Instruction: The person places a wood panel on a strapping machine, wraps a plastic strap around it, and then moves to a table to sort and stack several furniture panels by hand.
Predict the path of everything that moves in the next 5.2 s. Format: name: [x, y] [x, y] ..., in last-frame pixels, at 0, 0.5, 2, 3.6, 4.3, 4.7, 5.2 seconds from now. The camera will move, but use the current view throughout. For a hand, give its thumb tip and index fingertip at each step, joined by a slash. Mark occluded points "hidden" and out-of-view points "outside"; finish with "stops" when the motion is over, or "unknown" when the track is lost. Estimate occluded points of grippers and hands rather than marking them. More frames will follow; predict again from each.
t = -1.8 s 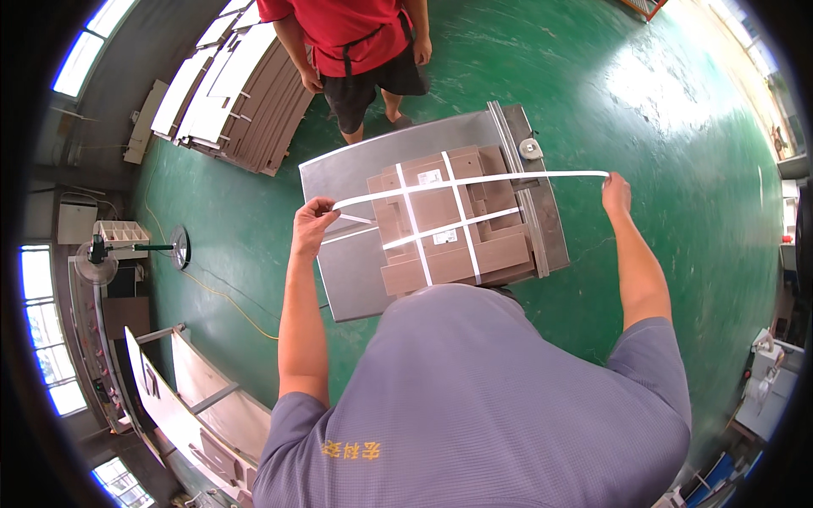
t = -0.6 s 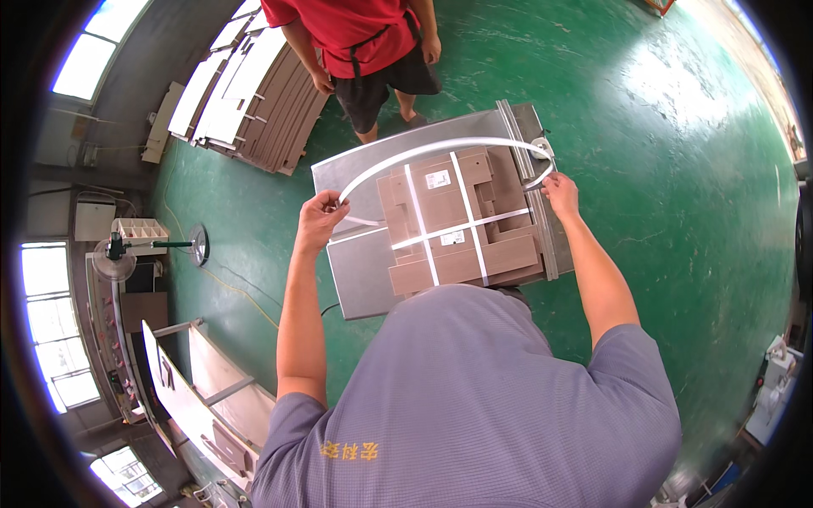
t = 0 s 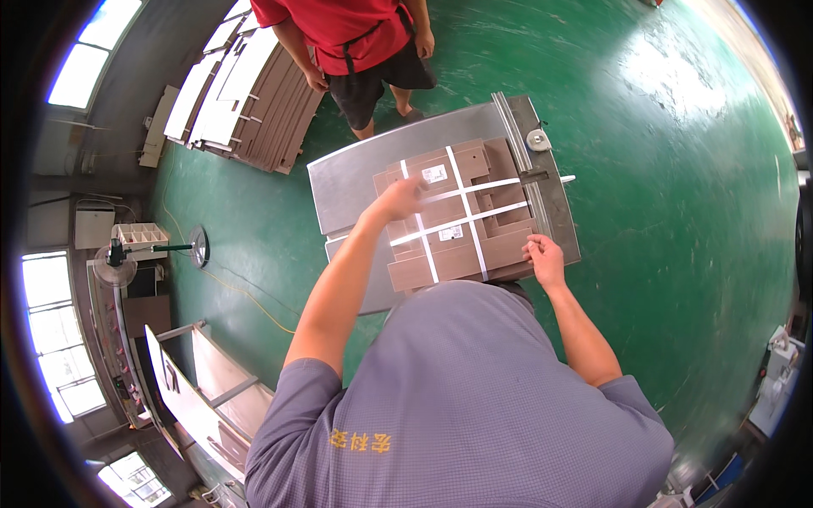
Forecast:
strapped bundle of brown panels: [455, 216] [457, 215] [423, 182] hidden hidden hidden hidden
narrow brown strip with white label: hidden hidden hidden [536, 500] [480, 503] outside [291, 500]
left hand: [420, 207]/[423, 189] [395, 263]/[390, 266] [366, 232]/[367, 228] [531, 472]/[549, 481] [475, 498]/[480, 490] outside [295, 499]/[297, 496]
right hand: [530, 243]/[528, 239] [525, 265]/[521, 271] [499, 222]/[497, 225] [413, 390]/[414, 385] [344, 416]/[347, 410] [351, 495]/[355, 489] [299, 501]/[293, 492]

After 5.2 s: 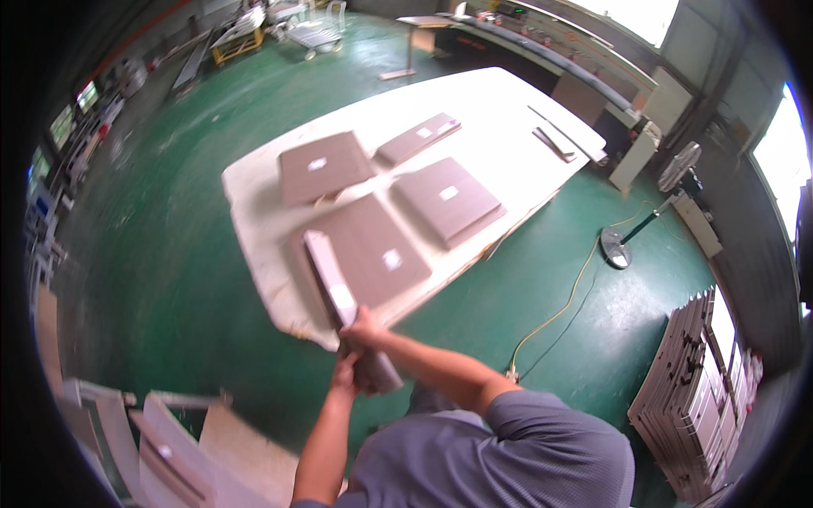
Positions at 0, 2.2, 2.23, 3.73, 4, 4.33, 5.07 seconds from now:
narrow brown strip with white label: [346, 309] [505, 134] [505, 133] [515, 143] stops
long wide brown panel: [568, 128] [547, 122] [545, 123] [496, 118] stops
brown panel with purple sticker: [418, 137] [418, 137] [418, 137] [418, 137] [422, 138] [432, 130] [537, 133]
left hand: [360, 350]/[355, 334] [514, 154]/[508, 161] [514, 153]/[509, 161] [490, 153]/[476, 136] [434, 149]/[421, 126] [438, 139]/[432, 116] [516, 138]/[498, 132]
right hand: [341, 331]/[358, 315] [562, 156]/[558, 159] [560, 159]/[556, 163] [523, 165]/[521, 159] [541, 172]/[537, 166] [540, 171]/[537, 164] [551, 141]/[549, 137]

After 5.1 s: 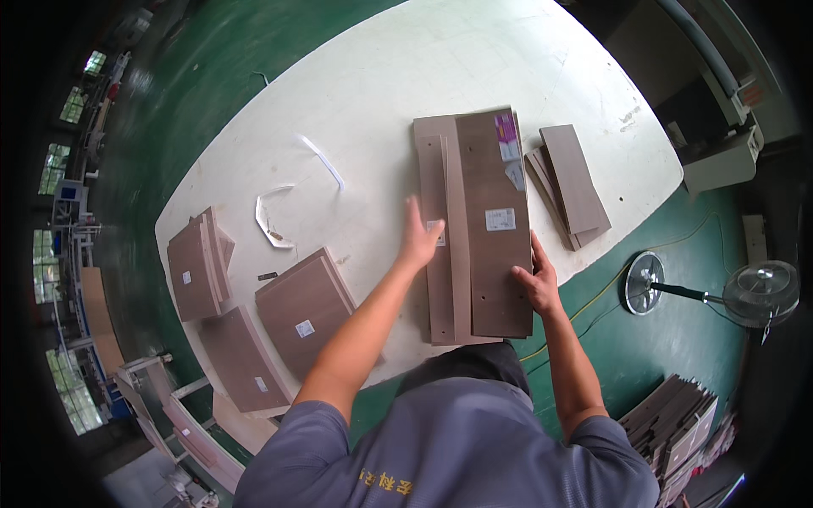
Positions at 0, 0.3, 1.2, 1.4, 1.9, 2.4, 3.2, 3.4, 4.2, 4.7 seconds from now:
narrow brown strip with white label: [436, 236] [435, 236] [428, 236] [431, 238] [444, 238] [455, 232] [448, 233] [444, 234] [442, 232] [439, 215]
brown panel with purple sticker: [497, 224] [485, 233] [472, 234] [469, 235] [475, 234] [473, 234] [480, 231] [480, 229] [475, 224] [475, 224]
stack of short brown panels: [570, 185] [570, 185] [570, 185] [570, 185] [570, 185] [570, 185] [570, 185] [570, 185] [568, 184] [541, 215]
left hand: [447, 224]/[417, 197] [441, 240]/[426, 222] [446, 253]/[415, 217] [448, 253]/[418, 217] [443, 248]/[432, 233] [442, 247]/[426, 234] [442, 272]/[421, 246] [461, 286]/[436, 250] [462, 285]/[435, 247] [426, 314]/[403, 293]
right hand: [512, 268]/[528, 232] [502, 273]/[515, 241] [483, 269]/[501, 236] [485, 268]/[501, 235] [492, 266]/[504, 237] [491, 263]/[499, 236] [501, 260]/[504, 236] [504, 255]/[512, 230] [578, 235]/[596, 192] [548, 254]/[570, 217]

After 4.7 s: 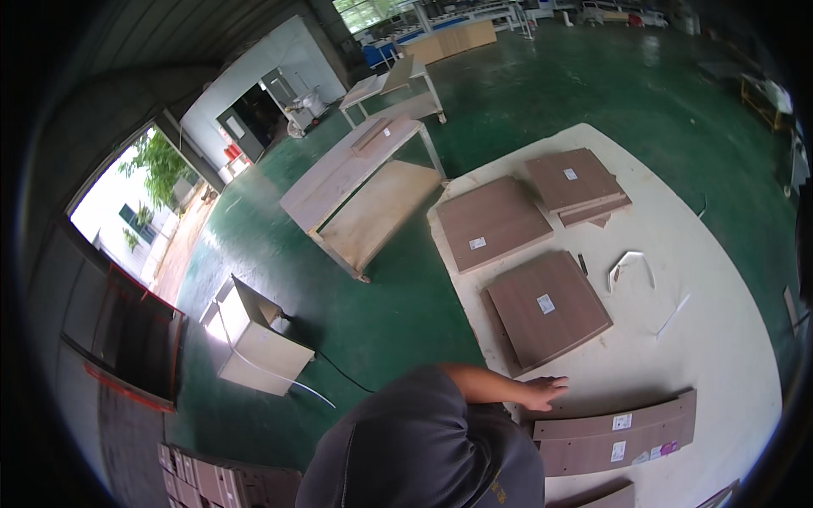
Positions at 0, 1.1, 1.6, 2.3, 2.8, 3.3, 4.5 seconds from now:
brown slat with drilled holes and label: [385, 132] [385, 132] [385, 132] [386, 137] [373, 160] [422, 297] [584, 448]
stack of short brown panels: [601, 498] hidden hidden hidden outside stops
left hand: [547, 412]/[567, 391] [407, 307]/[413, 298] [356, 211]/[357, 208] [371, 156]/[371, 156] [358, 185]/[367, 181] [373, 290]/[393, 295] [583, 422]/[602, 403]
right hand: [570, 507]/outside [496, 326]/[519, 312] [429, 224]/[435, 207] [380, 276]/[397, 272] [364, 261]/[375, 266] [396, 292]/[410, 307] [558, 490]/[570, 493]

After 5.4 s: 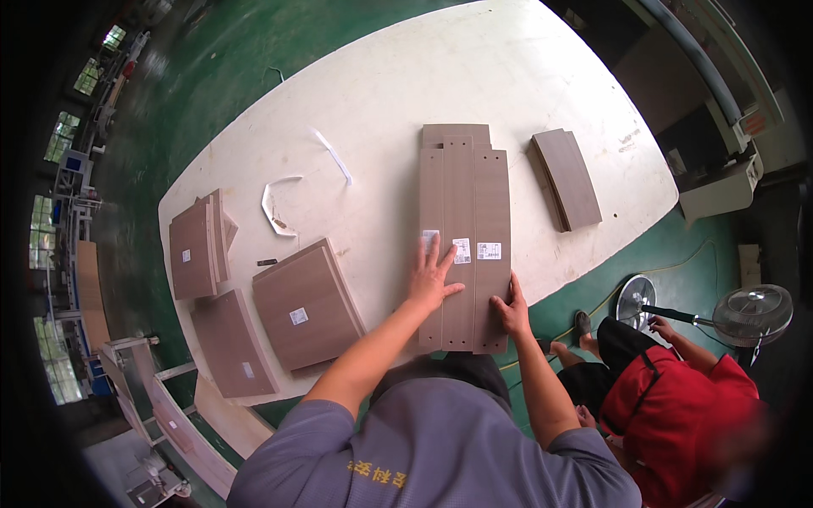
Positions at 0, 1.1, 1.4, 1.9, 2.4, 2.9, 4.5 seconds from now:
narrow brown strip with white label: [431, 241] [443, 240] [486, 243] [500, 245] [503, 246] [514, 250] [474, 245]
brown panel with purple sticker: [487, 192] [487, 192] [487, 192] [487, 192] [487, 192] [451, 236] [367, 274]
brown slat with drilled holes and label: [459, 248] [463, 246] [460, 245] [463, 250] [470, 244] [485, 255] [450, 254]
plain narrow brown strip: hidden hidden [432, 222] [432, 222] [432, 222] [430, 234] [333, 273]
left hand: [461, 289]/[454, 248] [440, 248]/[436, 245] [453, 265]/[438, 245] [464, 269]/[438, 238] [461, 254]/[453, 228] [442, 251]/[415, 241] [351, 302]/[341, 281]
right hand: [493, 299]/[510, 271] [495, 277]/[500, 271] [486, 270]/[500, 263] [501, 273]/[501, 262] [505, 272]/[510, 252] [494, 279]/[501, 268] [464, 275]/[473, 262]

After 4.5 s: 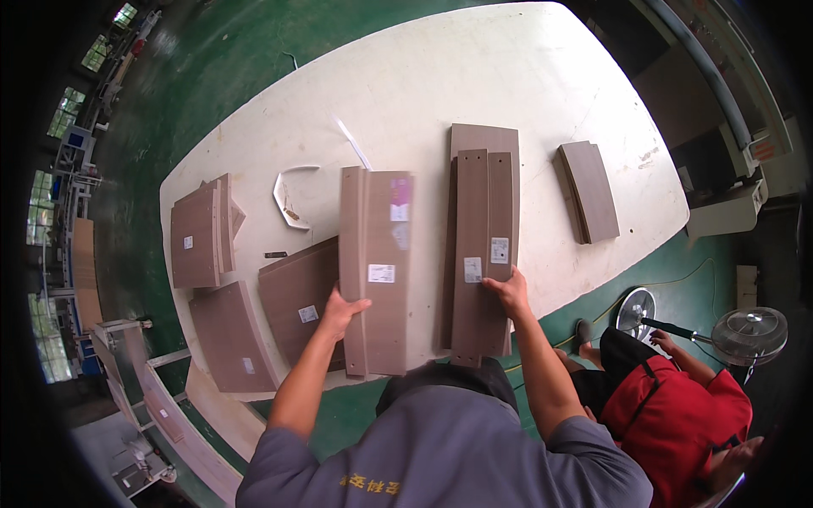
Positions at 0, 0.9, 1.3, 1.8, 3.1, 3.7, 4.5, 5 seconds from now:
narrow brown strip with white label: [499, 251] [535, 256] [535, 256] [535, 256] [517, 255] [513, 249] [518, 250] hidden
brown panel with purple sticker: [384, 273] [353, 282] [347, 283] [345, 287] [349, 275] [350, 273] [363, 273] [498, 257]
brown slat with drilled holes and label: [471, 258] [440, 246] [451, 245] [465, 245] [457, 249] [450, 245] [458, 247] [458, 247]
brown slat with drilled holes and label: [488, 250] [488, 250] [481, 247] [515, 252] [488, 249] [488, 249] [488, 249] hidden
plain narrow brown strip: [352, 271] [322, 286] [316, 288] [316, 292] [320, 275] [322, 274] [337, 274] [433, 250]
left hand: [370, 302]/[358, 279] [343, 314]/[338, 298] [337, 316]/[332, 299] [336, 320]/[334, 305] [338, 300]/[311, 281] [452, 258]/[433, 233] [356, 303]/[328, 289] [445, 278]/[425, 261]
right hand: [486, 281]/[495, 268] [510, 277]/[522, 254] [441, 269]/[461, 242] [459, 270]/[473, 242] [515, 262]/[527, 249] [514, 261]/[523, 248] [371, 298]/[376, 287] [504, 284]/[518, 260]

